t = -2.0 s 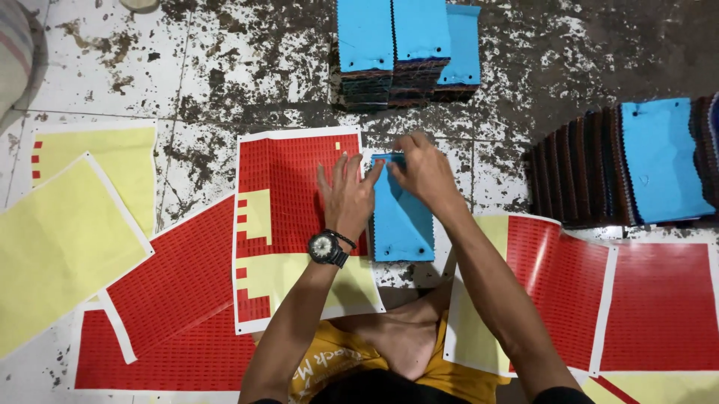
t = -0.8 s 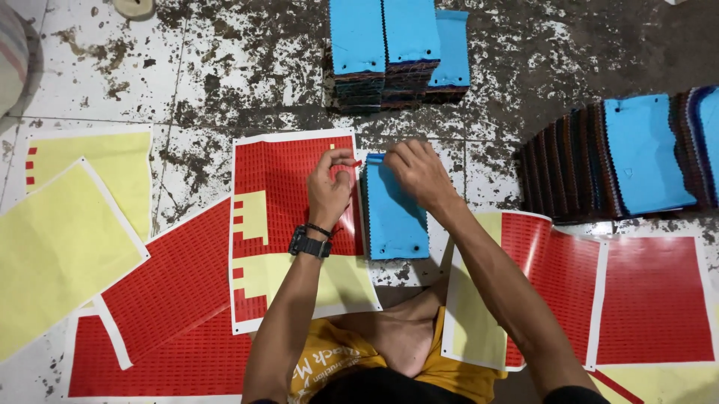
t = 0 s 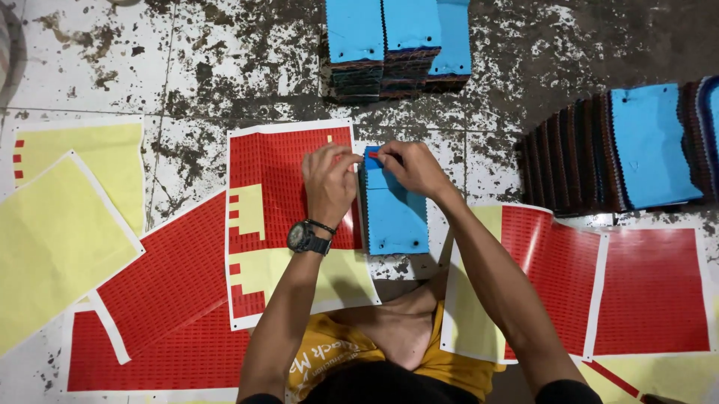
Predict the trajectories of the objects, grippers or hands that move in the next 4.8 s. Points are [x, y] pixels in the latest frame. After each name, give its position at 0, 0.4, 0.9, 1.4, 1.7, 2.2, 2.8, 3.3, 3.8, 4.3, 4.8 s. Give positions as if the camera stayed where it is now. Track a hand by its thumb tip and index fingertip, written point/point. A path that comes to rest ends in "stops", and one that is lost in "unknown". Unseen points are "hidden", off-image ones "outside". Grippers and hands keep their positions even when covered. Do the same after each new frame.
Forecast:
small red sticker: hidden hidden hidden hidden hidden hidden [357, 158] [369, 168] [375, 162] [377, 155] [379, 156]
left hand: [347, 172]/[360, 161] [353, 166]/[369, 160] [341, 168]/[354, 144] [351, 169]/[365, 145] [344, 168]/[360, 154] [361, 163]/[372, 158] [340, 163]/[344, 136] [351, 164]/[365, 142] [356, 163]/[371, 144] [358, 166]/[372, 159] [346, 166]/[358, 148]
right hand: [383, 159]/[378, 160] [381, 167]/[381, 162] [388, 150]/[387, 156] [382, 167]/[379, 168] [385, 159]/[384, 161] [385, 164]/[397, 165] [387, 180]/[390, 174] [377, 173]/[375, 171] [382, 166]/[378, 167] [384, 167]/[384, 165] [391, 149]/[398, 160]

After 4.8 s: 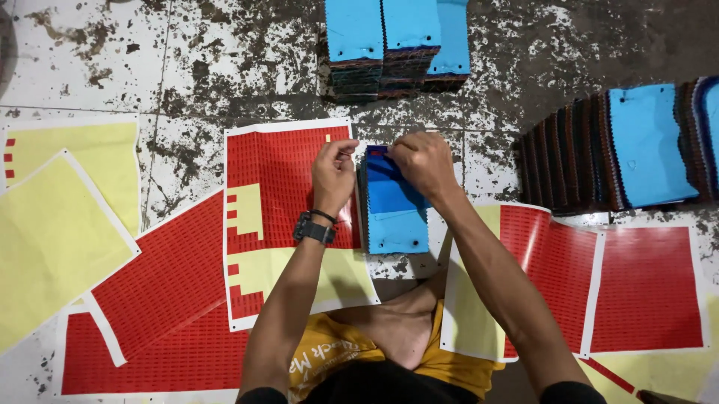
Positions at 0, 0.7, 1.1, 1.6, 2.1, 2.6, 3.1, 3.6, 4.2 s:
small red sticker: hidden [376, 168] [379, 153] [381, 154] [383, 155] [385, 156] hidden hidden hidden
small red sticker: hidden hidden hidden hidden hidden hidden [340, 196] [371, 186] [378, 153]
left hand: [346, 163]/[358, 145] [362, 138]/[364, 132] [352, 160]/[362, 150] [358, 160]/[374, 157] [351, 166]/[363, 152] [377, 170]/[369, 145] [349, 150]/[357, 131] [370, 137]/[374, 128] [360, 166]/[373, 155]
right hand: [391, 146]/[398, 157] [386, 171]/[384, 171] [388, 155]/[383, 156] [391, 159]/[394, 141] [396, 157]/[398, 155] [398, 162]/[401, 157] [390, 174]/[386, 168] [375, 186]/[373, 186] [384, 156]/[380, 157]

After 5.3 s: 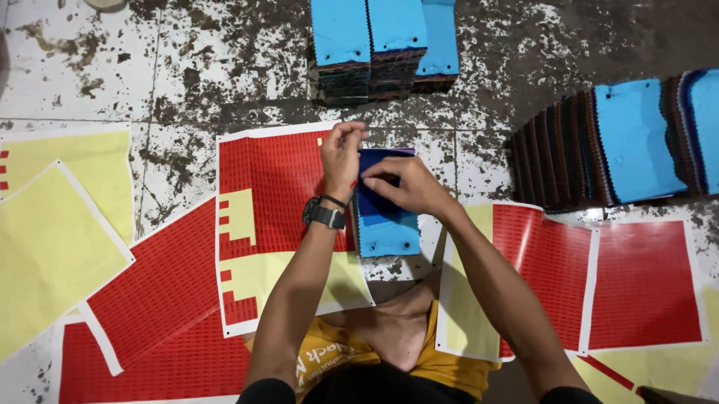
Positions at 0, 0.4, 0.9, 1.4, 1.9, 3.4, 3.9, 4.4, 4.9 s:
fabric swatch booklet: [388, 205] [386, 205] [390, 203] [391, 203] [389, 201] [388, 197] [388, 204] [366, 200] [366, 200]
small red sticker: [354, 184] [357, 179] [367, 157] [370, 156] hidden hidden hidden hidden hidden
left hand: [356, 130]/[363, 124] [341, 132]/[348, 121] [347, 159]/[356, 152] [347, 163]/[364, 159] [337, 159]/[351, 151] [361, 173]/[372, 169] [360, 175]/[372, 169] [455, 235]/[470, 234] [490, 323]/[513, 304]
right hand: [368, 181]/[361, 178] [365, 182]/[361, 183] [375, 160]/[372, 160] [377, 171]/[376, 167] [386, 149]/[392, 156] [397, 223]/[391, 215] [373, 285]/[384, 261] [500, 271]/[507, 255] [499, 324]/[521, 325]

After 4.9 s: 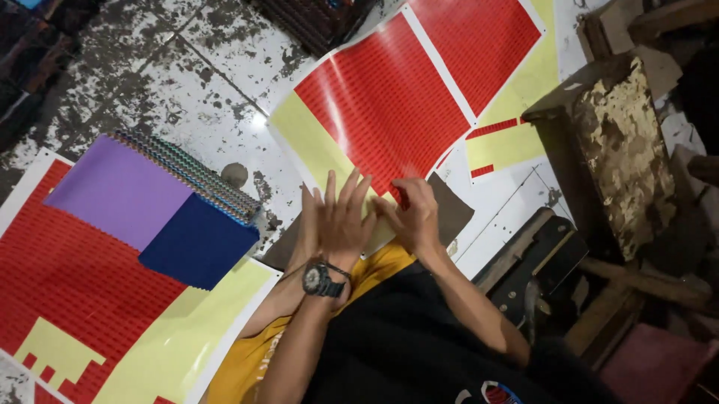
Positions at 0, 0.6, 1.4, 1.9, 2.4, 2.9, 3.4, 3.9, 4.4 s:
small red sticker: hidden hidden hidden [354, 175] [347, 172] [338, 176] [337, 170] [333, 170] [328, 164]
small red sticker: hidden hidden hidden hidden [369, 199] [349, 192] [348, 184] stops
left hand: [371, 204]/[370, 175] [379, 207]/[371, 191] [369, 204]/[358, 176] [373, 200]/[355, 175] [371, 203]/[342, 172] [359, 199]/[335, 174] [364, 199]/[336, 171] [355, 197]/[335, 173] [358, 192]/[334, 168]
right hand: [376, 199]/[394, 182] [382, 199]/[388, 193] [373, 199]/[382, 191] [376, 191]/[386, 176] [379, 207]/[377, 196] [374, 184]/[376, 182] [375, 194]/[379, 191] [369, 183]/[373, 179] [366, 182]/[377, 168]

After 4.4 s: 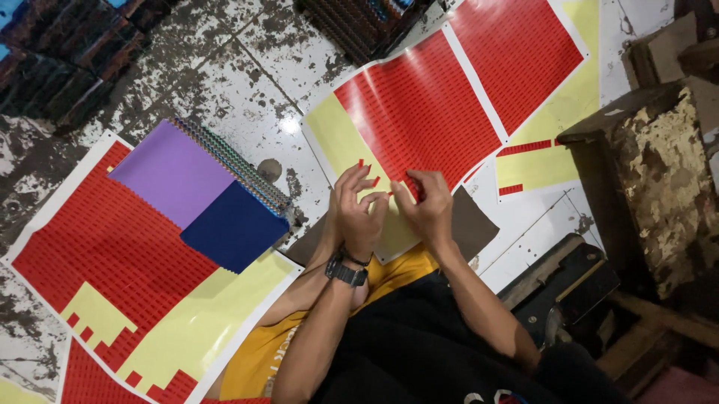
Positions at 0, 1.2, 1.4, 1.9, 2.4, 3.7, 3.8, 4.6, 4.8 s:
small red sticker: [361, 164] [351, 163] [351, 165] [346, 168] [347, 166] [238, 190] [174, 216] hidden hidden
small red sticker: [375, 181] [367, 174] [367, 176] [362, 178] [363, 176] [256, 191] hidden hidden hidden
small red sticker: [390, 194] [380, 186] [378, 188] [373, 189] [374, 186] [274, 208] [256, 205] [127, 182] [121, 182]
small red sticker: hidden hidden [365, 224] [359, 226] [355, 222] [259, 276] [212, 308] hidden hidden
small red sticker: hidden hidden hidden hidden [360, 230] [265, 288] [219, 320] hidden hidden
left hand: [387, 193]/[365, 168] [345, 182]/[342, 163] [343, 185]/[341, 166] [341, 187]/[338, 169] [332, 185]/[335, 168] [218, 221]/[233, 190] [154, 252]/[186, 222] [126, 218]/[124, 205] [131, 207]/[129, 199]
right hand: [394, 185]/[407, 172] [375, 216]/[382, 211] [369, 213]/[386, 187] [392, 177]/[398, 179] [368, 219]/[378, 194] [295, 185]/[298, 172] [235, 204]/[230, 193] [141, 180]/[146, 180] [135, 179]/[140, 179]

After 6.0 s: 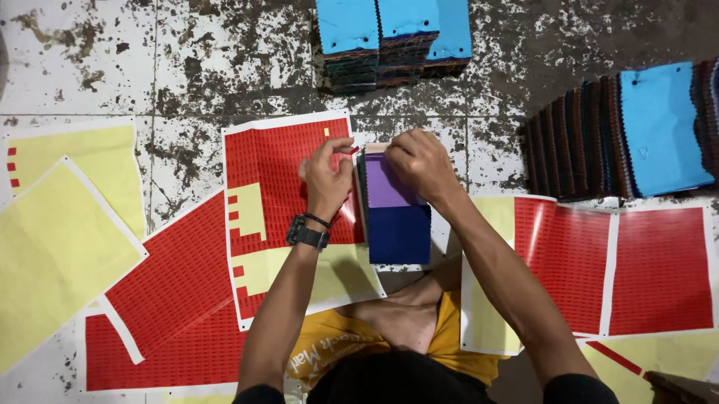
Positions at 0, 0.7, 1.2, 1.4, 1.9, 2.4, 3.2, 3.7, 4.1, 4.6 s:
small red sticker: hidden hidden hidden hidden hidden [360, 161] [377, 148] [375, 146] hidden hidden
small red sticker: [354, 149] [368, 161] [376, 149] [374, 149] [379, 146] hidden hidden hidden hidden hidden
left hand: [346, 163]/[353, 143] [354, 169]/[367, 139] [348, 167]/[361, 147] [346, 163]/[365, 154] [351, 161]/[368, 153] [337, 160]/[350, 136] [345, 165]/[362, 154] [358, 158]/[370, 153] [337, 158]/[342, 137] [356, 161]/[368, 138]
right hand: [389, 150]/[392, 157] [380, 167]/[380, 163] [385, 153]/[383, 154] [383, 155]/[383, 155] [388, 149]/[384, 136] [385, 170]/[384, 162] [386, 154]/[385, 157] [386, 148]/[388, 133] [390, 149]/[395, 157] [388, 167]/[384, 165]

